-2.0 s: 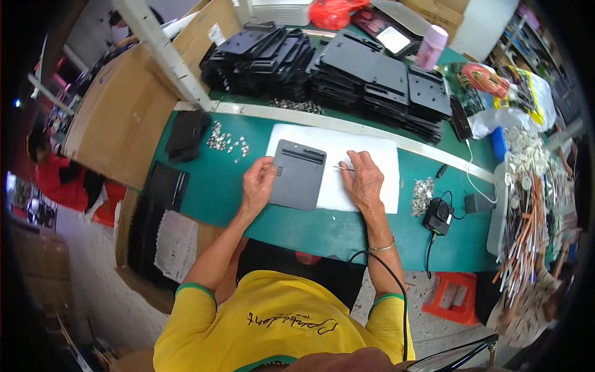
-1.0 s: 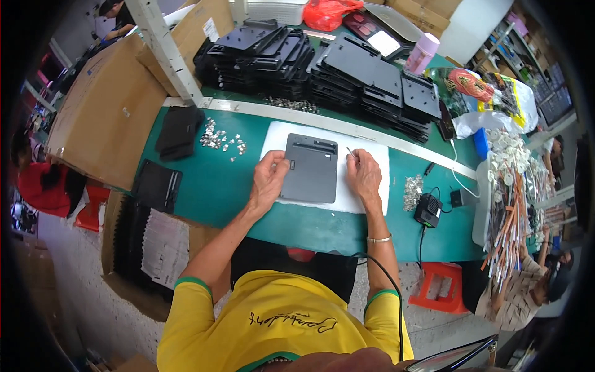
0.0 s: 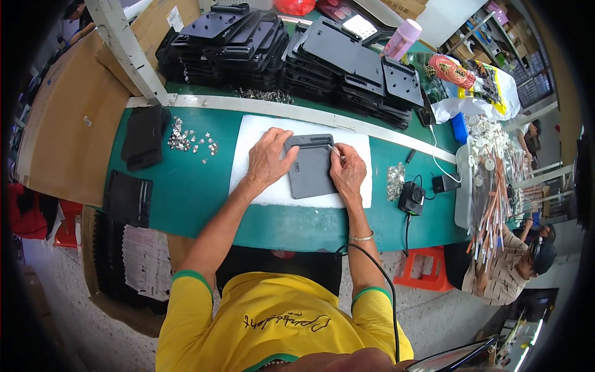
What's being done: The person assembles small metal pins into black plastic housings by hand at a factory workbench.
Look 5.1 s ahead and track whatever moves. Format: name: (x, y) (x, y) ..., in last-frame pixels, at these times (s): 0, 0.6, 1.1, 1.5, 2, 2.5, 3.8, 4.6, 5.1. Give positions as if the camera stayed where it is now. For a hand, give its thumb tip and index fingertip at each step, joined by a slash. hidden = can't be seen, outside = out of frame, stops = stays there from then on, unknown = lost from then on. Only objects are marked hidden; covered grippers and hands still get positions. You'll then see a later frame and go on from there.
long thin metal pin: (334, 150) (333, 151) (333, 152) (332, 151) (332, 151) (332, 152) (331, 154) (361, 146) (404, 165)
left hand: (293, 151)/(289, 135) (293, 149)/(289, 134) (293, 150)/(288, 135) (287, 149)/(289, 135) (283, 146)/(288, 134) (284, 146)/(289, 133) (299, 159)/(291, 138) (298, 144)/(301, 131) (295, 145)/(298, 132)
right hand: (334, 151)/(336, 148) (335, 151)/(336, 148) (335, 151)/(336, 148) (334, 152)/(335, 148) (333, 152)/(334, 148) (333, 152)/(335, 147) (332, 150)/(333, 146) (351, 152)/(360, 143) (402, 169)/(404, 169)

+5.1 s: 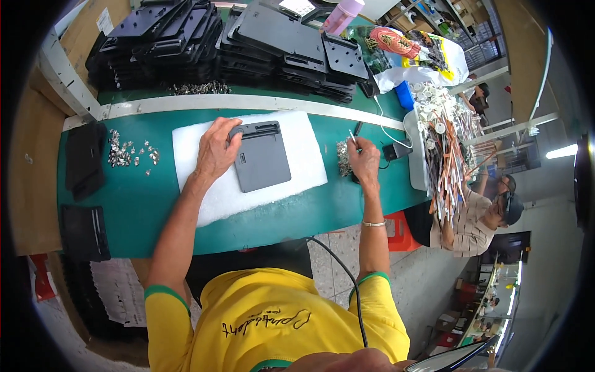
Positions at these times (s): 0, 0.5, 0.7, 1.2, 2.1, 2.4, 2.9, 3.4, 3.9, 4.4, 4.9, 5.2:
long thin metal pin: (352, 138) (342, 137) (336, 142) (330, 134) hidden hidden hidden hidden hidden hidden (276, 139) (267, 130)
small metal spring: hidden hidden (334, 139) (313, 140) (269, 143) (268, 142) (272, 140) (268, 144) (267, 149) (267, 145) (272, 138) hidden
left hand: (237, 135)/(239, 122) (237, 136)/(240, 123) (236, 138)/(240, 127) (240, 136)/(242, 124) (262, 145)/(267, 139) (259, 143)/(264, 139) (258, 144)/(263, 137) (260, 149)/(263, 133) (259, 148)/(263, 132) (258, 150)/(261, 145) (251, 143)/(250, 129) (243, 143)/(242, 127)
right hand: (351, 142)/(352, 141) (340, 141)/(343, 139) (337, 139)/(336, 141) (316, 142)/(316, 142) (273, 146)/(274, 140) (271, 147)/(272, 143) (277, 144)/(278, 142) (272, 148)/(270, 146) (274, 149)/(274, 148) (274, 149)/(275, 147) (274, 143)/(277, 139) (268, 133)/(269, 128)

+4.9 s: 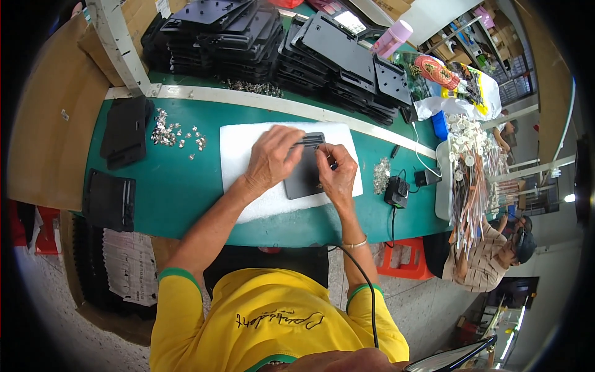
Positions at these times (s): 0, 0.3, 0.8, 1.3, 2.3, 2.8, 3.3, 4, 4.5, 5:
long thin metal pin: (321, 149) (313, 139) (304, 138) (307, 140) (320, 129) (309, 139) stops
right hand: (318, 152)/(322, 149) (314, 142)/(315, 137) (309, 142)/(310, 137) (314, 144)/(313, 137) (313, 132)/(317, 136) (311, 144)/(310, 138) stops

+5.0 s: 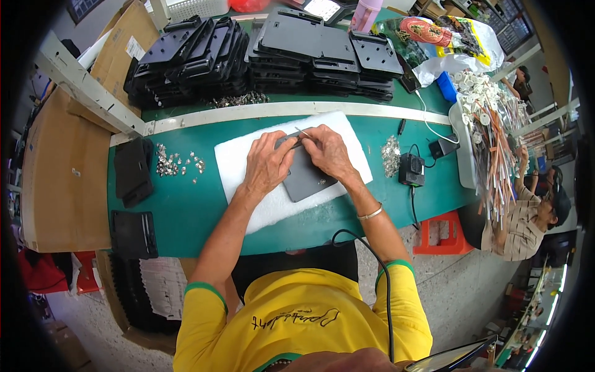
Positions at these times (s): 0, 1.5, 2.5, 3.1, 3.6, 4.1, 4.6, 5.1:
long thin metal pin: (304, 133) hidden hidden hidden (310, 138) (333, 124) stops
short metal hinge pin: hidden hidden hidden (289, 135) (305, 144) (330, 133) stops
left hand: (289, 153)/(294, 139) (282, 142)/(280, 128) (280, 137)/(279, 125) (283, 131)/(284, 124) (298, 145)/(301, 143) (294, 148)/(290, 131) (297, 149)/(293, 134) (299, 148)/(295, 134)
right hand: (305, 142)/(304, 137) (339, 145)/(341, 138) (280, 100)/(282, 96) (294, 139)/(293, 134) (307, 149)/(309, 154) (334, 132)/(339, 137) (333, 129)/(338, 130) (333, 129)/(338, 128)

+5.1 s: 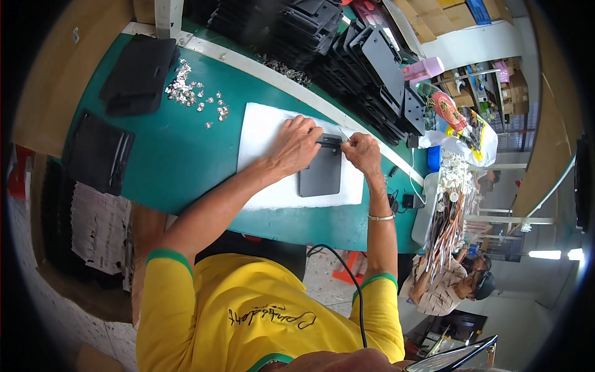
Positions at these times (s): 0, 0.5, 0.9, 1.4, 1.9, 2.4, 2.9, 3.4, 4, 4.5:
black plastic housing: (321, 166) (322, 166) (323, 166) (320, 166) (317, 165) (312, 164) (319, 169) (313, 167) stops
long thin metal pin: (346, 136) (346, 137) (346, 138) (345, 137) (348, 138) (342, 139) (356, 150) (354, 146) (329, 146) (324, 142)
left hand: (315, 146)/(320, 132) (316, 146)/(319, 132) (316, 146)/(319, 134) (315, 145)/(319, 131) (312, 143)/(314, 127) (304, 141)/(305, 129) (320, 141)/(319, 138) (315, 138)/(313, 135) stops
right hand: (346, 144)/(348, 145) (347, 145)/(350, 146) (345, 146)/(349, 147) (340, 142)/(346, 155) (339, 141)/(342, 158) (335, 144)/(337, 157) (347, 152)/(346, 158) (347, 152)/(347, 152) (334, 158)/(335, 156) (331, 154)/(333, 152)

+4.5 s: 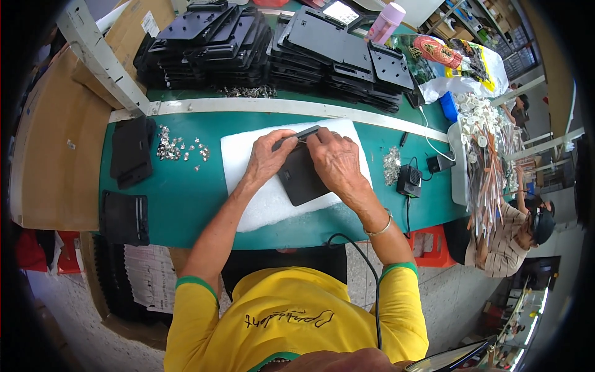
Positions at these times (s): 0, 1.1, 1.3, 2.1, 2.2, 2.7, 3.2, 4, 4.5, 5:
long thin metal pin: (305, 141) (303, 143) (303, 145) (304, 142) (302, 142) (303, 144) (304, 145) (323, 144) (335, 144) (325, 148)
right hand: (317, 150)/(318, 147) (316, 149)/(318, 148) (317, 150)/(320, 151) (319, 148)/(323, 149) (316, 149)/(320, 148) (313, 146)/(317, 146) (315, 148)/(318, 145) (330, 146)/(333, 144) (338, 152)/(338, 150) (331, 153)/(330, 150)

